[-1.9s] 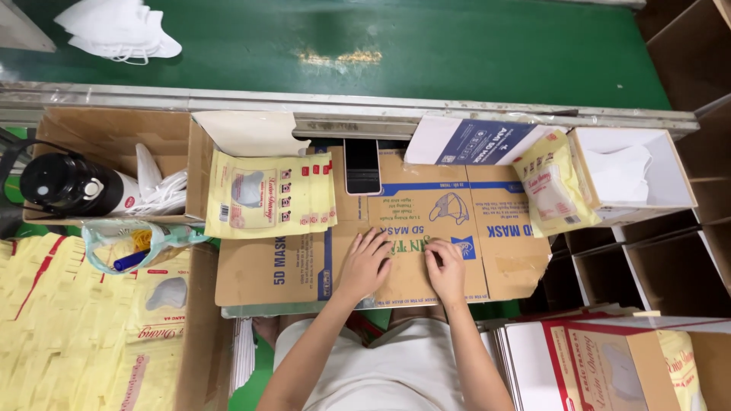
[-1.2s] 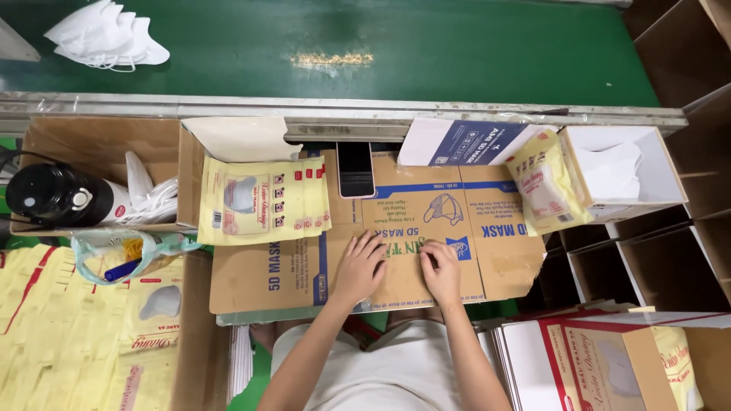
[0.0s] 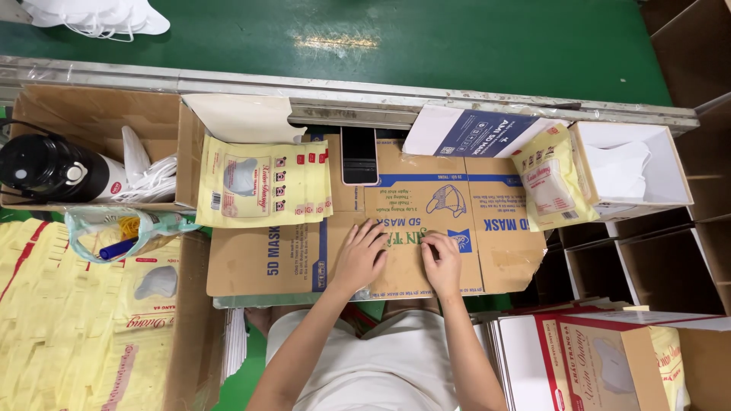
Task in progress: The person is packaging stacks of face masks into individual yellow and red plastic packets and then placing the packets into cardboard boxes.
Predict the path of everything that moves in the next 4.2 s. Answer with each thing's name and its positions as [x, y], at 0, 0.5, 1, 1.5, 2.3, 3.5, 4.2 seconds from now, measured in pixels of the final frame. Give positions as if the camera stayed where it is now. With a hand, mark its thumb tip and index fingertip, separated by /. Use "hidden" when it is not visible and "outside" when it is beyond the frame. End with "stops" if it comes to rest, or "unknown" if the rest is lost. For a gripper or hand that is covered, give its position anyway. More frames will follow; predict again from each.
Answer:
stack of white face masks: [101, 14] [101, 14] [101, 14] [101, 14] [329, 2] [390, 255] [401, 273]
yellow and red plastic packet: [246, 183] [246, 183] [246, 183] [246, 183] [246, 183] [246, 183] [255, 202]
left hand: [385, 253]/[386, 236] [384, 252]/[385, 235] [383, 254]/[384, 237] [357, 203]/[357, 185] [363, 92]/[368, 80] [391, 254]/[379, 211] [310, 202]/[301, 197]
right hand: [424, 244]/[425, 240] [424, 244]/[425, 240] [423, 247]/[424, 243] [422, 243]/[423, 239] [419, 229]/[421, 219] [391, 259]/[414, 218] [412, 277]/[417, 258]

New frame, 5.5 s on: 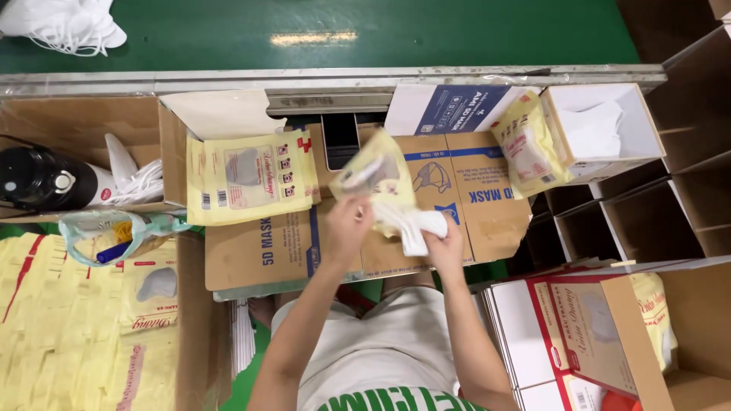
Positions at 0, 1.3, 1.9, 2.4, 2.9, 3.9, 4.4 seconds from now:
yellow and red plastic packet: [372, 180] [374, 249] [394, 270] [383, 252] [514, 142] [508, 149] [508, 149]
left hand: [371, 209]/[371, 200] [373, 225]/[375, 226] [398, 248]/[395, 246] [379, 222]/[381, 222] [396, 236]/[396, 212] [386, 234]/[388, 218] [382, 233]/[384, 216]
right hand: [422, 226]/[429, 211] [421, 257]/[416, 240] [406, 256]/[405, 253] [427, 250]/[425, 247] [531, 158]/[541, 133] [419, 219]/[419, 214] [415, 217]/[415, 212]

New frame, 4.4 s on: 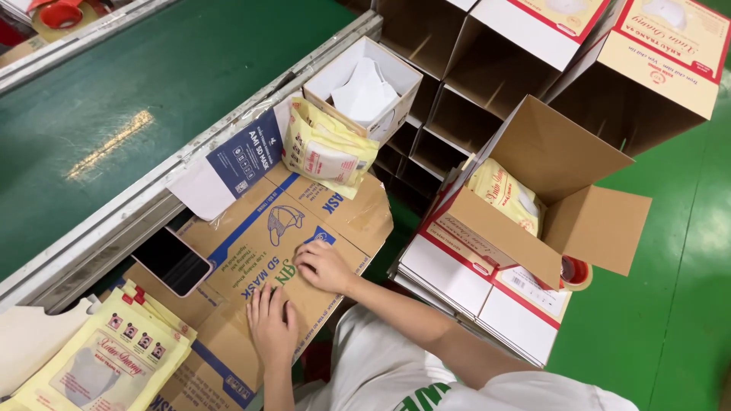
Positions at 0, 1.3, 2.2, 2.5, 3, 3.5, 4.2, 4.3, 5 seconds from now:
stack of white face masks: hidden hidden outside outside [240, 235] [270, 261] [253, 281] [256, 277] [286, 265]
left hand: [288, 303]/[278, 288] [289, 306]/[279, 296] outside outside [272, 289]/[231, 240] [306, 295]/[250, 255] [276, 296]/[242, 287] [277, 289]/[258, 280] [170, 330]/[157, 331]
right hand: [301, 269]/[297, 265] [303, 266]/[300, 263] [301, 269]/[296, 266] [299, 269]/[295, 263] [271, 257]/[265, 240] [298, 298]/[289, 251] [280, 307]/[279, 246] [286, 288]/[289, 250] [307, 268]/[307, 252]

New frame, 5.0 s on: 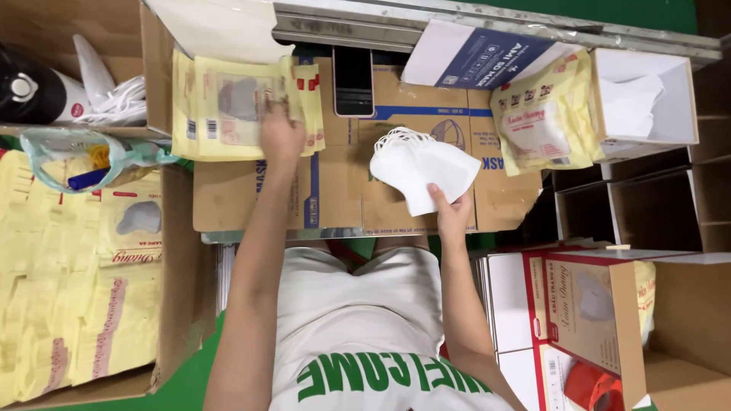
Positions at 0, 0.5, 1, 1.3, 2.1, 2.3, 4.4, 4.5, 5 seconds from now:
stack of white face masks: [425, 169] [407, 153] [442, 190] [423, 196] hidden hidden hidden hidden hidden
yellow and red plastic packet: [238, 107] [364, 120] [405, 182] [370, 207] [379, 204] [384, 214] [488, 127] stops
left hand: [293, 122]/[285, 113] [387, 183]/[384, 173] [403, 187]/[395, 134] [394, 203]/[389, 197] [390, 176]/[390, 174] [398, 194]/[398, 186] unknown
right hand: [431, 187]/[441, 175] [421, 178]/[439, 157] [442, 191]/[455, 171] [415, 212]/[428, 168] [427, 206]/[427, 192] [415, 207]/[418, 204] [377, 224]/[378, 218] stops

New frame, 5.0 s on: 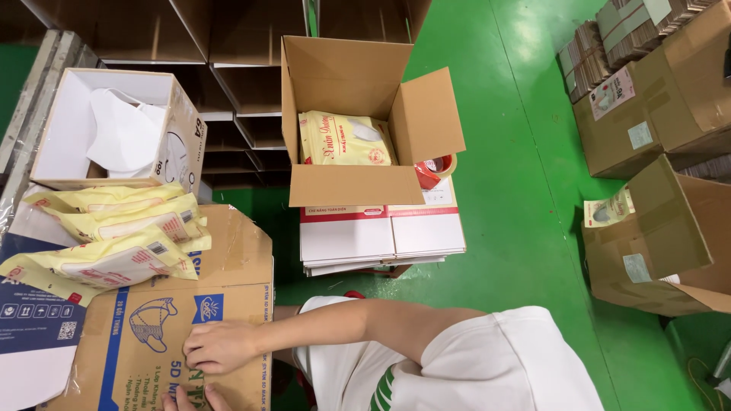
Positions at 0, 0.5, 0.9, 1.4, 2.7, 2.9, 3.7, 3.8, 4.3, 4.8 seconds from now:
stack of white face masks: hidden hidden hidden hidden outside outside outside outside [115, 381] [98, 405]
right hand: [200, 371]/[195, 369] [202, 369]/[196, 367] [200, 366]/[196, 364] [194, 361]/[189, 359] [163, 347]/[158, 346] [164, 344]/[159, 341] [33, 406]/outside [86, 355]/[59, 348] [160, 391]/[110, 343] [152, 399]/[114, 338]

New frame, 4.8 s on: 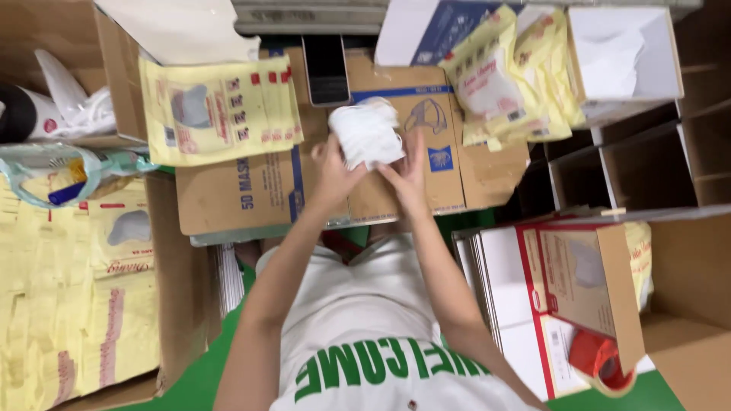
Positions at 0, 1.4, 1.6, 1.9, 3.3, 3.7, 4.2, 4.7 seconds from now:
stack of white face masks: [367, 135] [416, 162] [401, 181] [403, 176] hidden hidden hidden hidden
yellow and red plastic packet: [199, 113] [351, 141] [369, 173] [337, 183] [451, 91] [441, 73] [430, 103] [430, 103]
yellow and red plastic packet: hidden [277, 121] [277, 121] [277, 121] [313, 108] [245, 111] [217, 133] [217, 133]
bundle of empty yellow packets: [123, 268] [123, 268] [123, 268] [123, 268] [123, 268] [123, 268] [123, 268] [129, 314]
left hand: [367, 162]/[349, 134] [383, 186]/[379, 179] [370, 179]/[367, 124] [378, 180]/[363, 165] [357, 158]/[327, 117] [269, 151]/[223, 120] [81, 291]/[52, 293] [129, 288]/[121, 292]
right hand: [371, 170]/[405, 124] [408, 164]/[427, 146] [408, 182]/[412, 163] [394, 191]/[401, 145] [469, 120]/[482, 88] [437, 108]/[441, 80] [366, 163]/[362, 146] [331, 191]/[323, 176]

